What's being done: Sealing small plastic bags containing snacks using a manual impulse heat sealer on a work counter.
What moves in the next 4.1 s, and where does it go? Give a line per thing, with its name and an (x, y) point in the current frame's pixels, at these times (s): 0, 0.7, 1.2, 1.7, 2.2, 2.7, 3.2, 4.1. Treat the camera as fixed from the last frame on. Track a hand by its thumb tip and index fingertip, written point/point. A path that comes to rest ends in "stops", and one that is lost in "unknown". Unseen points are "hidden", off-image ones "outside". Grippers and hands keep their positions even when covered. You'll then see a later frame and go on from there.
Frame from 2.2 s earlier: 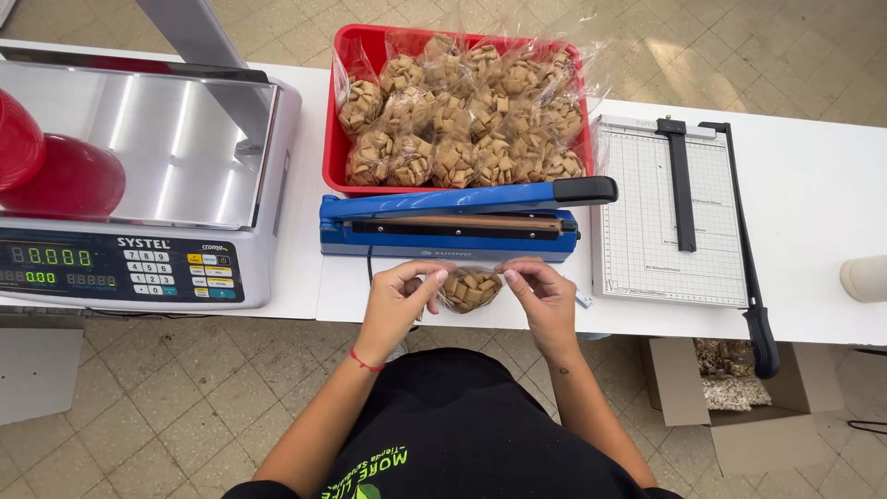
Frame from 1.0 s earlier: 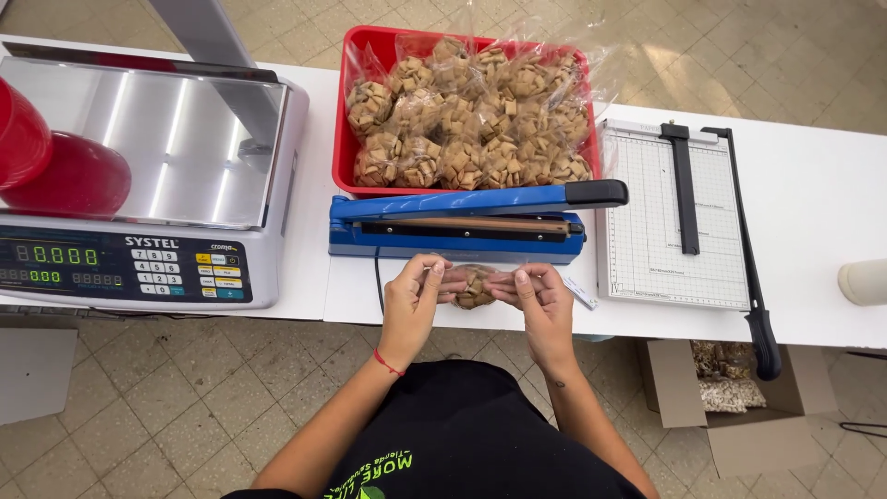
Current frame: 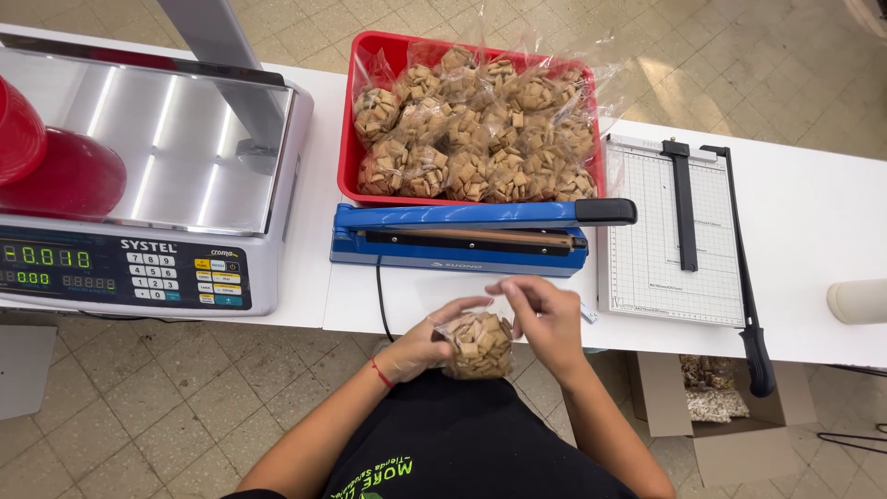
clear bag of square snacks: (477, 344) (456, 279) (455, 282) (456, 278) (461, 277) (459, 276) stops
blue heat sealer arm with black handle: (485, 215) (485, 215) (485, 215) (485, 215) (480, 211) (467, 226) (464, 228) (460, 232)
left hand: (445, 359)/(490, 301) (468, 289)/(457, 267) (466, 285)/(459, 267) (465, 284)/(458, 266) (468, 281)/(460, 267) (466, 281)/(458, 267) (468, 278)/(460, 266) (469, 272)/(461, 260)
right hand: (501, 284)/(491, 287) (502, 220)/(515, 226) (444, 255)/(411, 237) (489, 285)/(467, 241) (666, 222)/(628, 176) (567, 208)/(572, 173) (565, 214)/(564, 176) (565, 216)/(558, 181)

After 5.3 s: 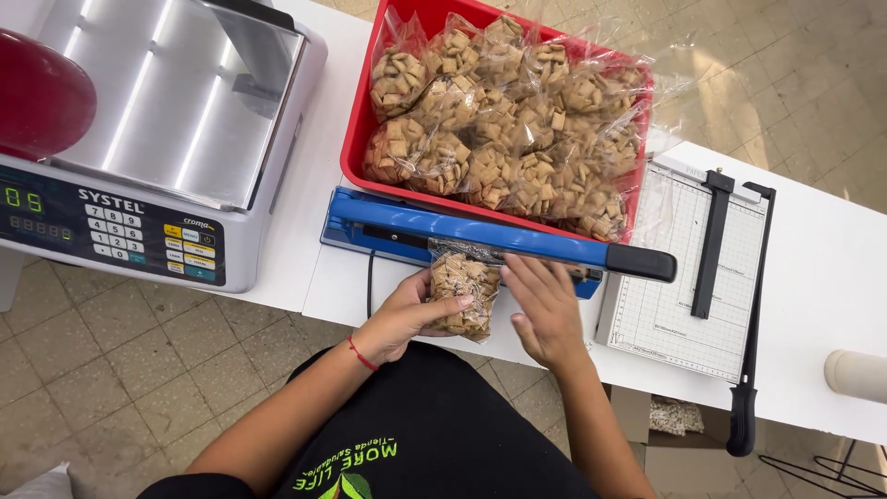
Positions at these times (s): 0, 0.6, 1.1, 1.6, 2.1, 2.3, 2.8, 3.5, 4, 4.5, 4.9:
clear bag of square snacks: (463, 292) (459, 296) (460, 293) (462, 290) (461, 295) (469, 308) (487, 324) (509, 320) stops
small white paper label strip: hidden hidden hidden hidden hidden hidden hidden hidden hidden (563, 333) (541, 343)
left hand: (473, 300)/(465, 279) (473, 306)/(465, 279) (471, 303)/(464, 279) (471, 301)/(464, 277) (468, 305)/(463, 279) (470, 323)/(474, 287) (498, 325)/(502, 310) (504, 300)/(511, 305) stops
right hand: (514, 319)/(500, 268) (471, 308)/(446, 251) (490, 302)/(473, 249) (534, 282)/(520, 255) (512, 251)/(533, 245) (521, 267)/(554, 256) (523, 332)/(551, 311) (583, 346)/(587, 344) (579, 357)/(580, 362) (562, 355)/(570, 353) (550, 362)/(551, 383)

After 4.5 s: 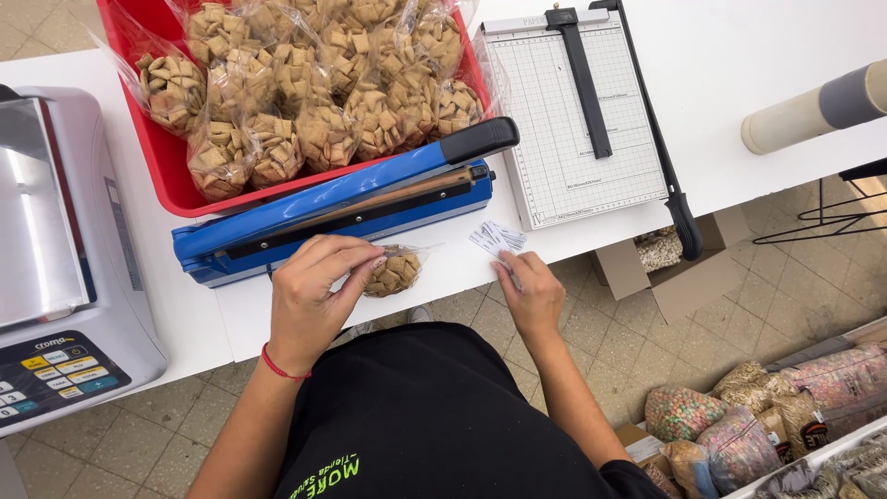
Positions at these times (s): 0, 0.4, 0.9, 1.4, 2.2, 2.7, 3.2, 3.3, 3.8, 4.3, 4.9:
clear bag of square snacks: (391, 270) (391, 269) (389, 269) (369, 278) (365, 293) (374, 299) (378, 294) (377, 291) (381, 287) (382, 292) (379, 333)
small white paper label strip: (486, 244) (475, 264) (498, 247) (460, 252) (415, 263) (382, 271) (379, 271) (381, 270) (384, 255) (387, 273) (353, 282)
left hand: (375, 255)/(383, 256) (375, 255)/(385, 255) (370, 246)/(373, 243) (359, 256)/(361, 261) (364, 267)/(357, 270) (372, 276)/(364, 277) (358, 276)/(360, 271) (348, 270)/(337, 259) (356, 286)/(354, 255) (350, 287)/(353, 283) (402, 346)/(398, 292)
right hand: (495, 264)/(502, 257) (491, 275)/(502, 293) (515, 265)/(512, 270) (492, 253)/(499, 249) (390, 280)/(376, 269) (393, 267)/(387, 272) (413, 261)/(421, 243) (420, 248)/(457, 238) (419, 263)/(416, 239) (428, 257)/(432, 255) (387, 255)/(399, 256)

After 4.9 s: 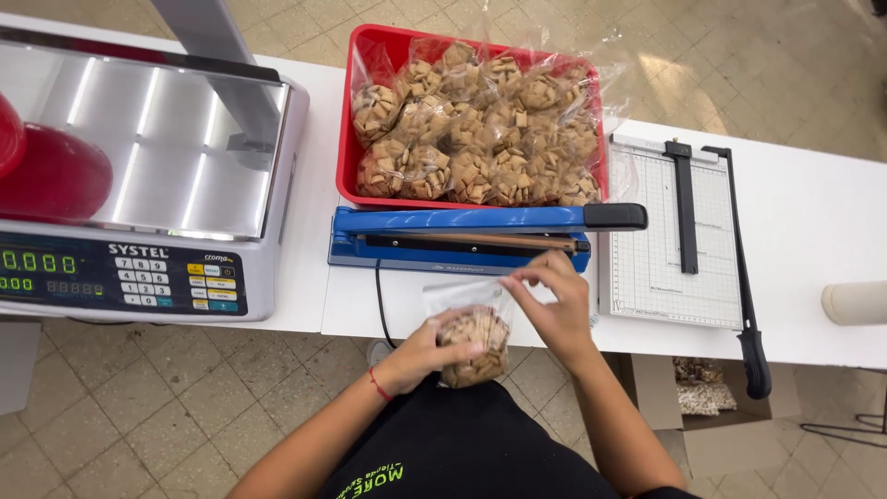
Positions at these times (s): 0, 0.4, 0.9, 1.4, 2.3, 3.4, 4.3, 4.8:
clear bag of square snacks: (471, 341) (465, 297) stops
blue heat sealer arm with black handle: (491, 219) (491, 219) (491, 219) (473, 228) (467, 228) (487, 216) stops
small white paper label strip: (464, 290) (474, 248) stops
left hand: (497, 356)/(490, 315) (468, 249)/(475, 271) (462, 243)/(476, 263) (461, 244)/(473, 259) (487, 270)/(474, 278) (484, 268)/(468, 280) (473, 254)/(488, 276) (486, 272)/(487, 279)
right hand: (502, 277)/(511, 281) (501, 237)/(509, 245) (545, 236)/(551, 233) (570, 209)/(570, 226) (564, 220)/(559, 234) (617, 273)/(624, 247) (504, 306)/(508, 242) (516, 239)/(518, 243)

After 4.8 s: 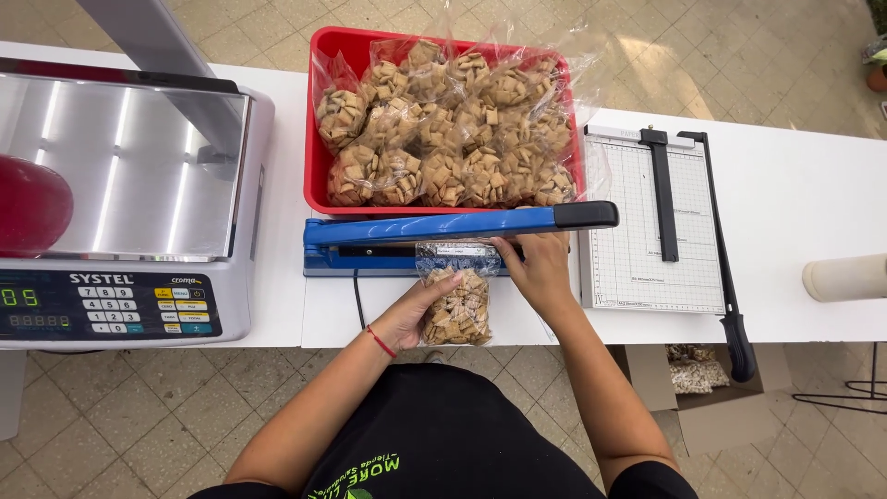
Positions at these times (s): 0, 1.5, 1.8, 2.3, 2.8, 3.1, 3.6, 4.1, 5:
clear bag of square snacks: (455, 302) (494, 305) (601, 308) (648, 263) stops
clear bag of square snacks: (352, 176) (352, 176) (352, 176) (360, 166) (425, 164) (456, 327) (459, 297) stops
small white paper label strip: (462, 249) (501, 264) (643, 265) (660, 224) stops
left hand: (468, 275)/(471, 280) (534, 309)/(501, 280) (491, 272)/(481, 234) (367, 164)/(347, 177) (370, 151)/(386, 154) (461, 283)/(466, 301) (451, 293)/(431, 244) (432, 272)/(443, 261) (435, 287)/(441, 282)
right hand: (498, 239)/(500, 242) (504, 321)/(515, 280) (605, 323)/(618, 297) (669, 256)/(698, 254) (539, 313)/(538, 279) (489, 322)/(486, 310) (491, 284)/(487, 280) (502, 274)/(508, 272) (502, 278)/(506, 272)

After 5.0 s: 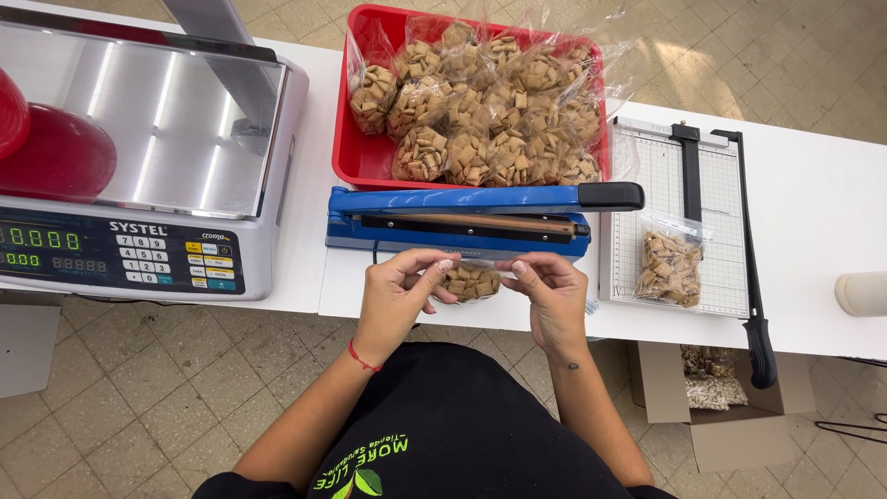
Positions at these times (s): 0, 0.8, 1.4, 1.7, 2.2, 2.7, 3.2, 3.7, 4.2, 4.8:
clear bag of square snacks: (468, 280) (470, 280) (471, 277) (479, 269) (484, 270) (470, 280) (468, 295) (462, 269) stops
left hand: (448, 264)/(454, 260) (449, 266)/(456, 252) (445, 265)/(456, 259) (440, 258)/(456, 263) (449, 258)/(463, 269) (421, 259)/(430, 270) (464, 307)/(471, 272) (468, 270)/(465, 253) stops
right hand: (515, 264)/(519, 259) (521, 264)/(523, 264) (514, 264)/(511, 260) (522, 269)/(516, 267) (537, 266)/(527, 263) (503, 275)/(499, 273) (511, 225)/(510, 225) (517, 217)/(529, 214) (500, 248)/(523, 247) (502, 249)/(527, 248)

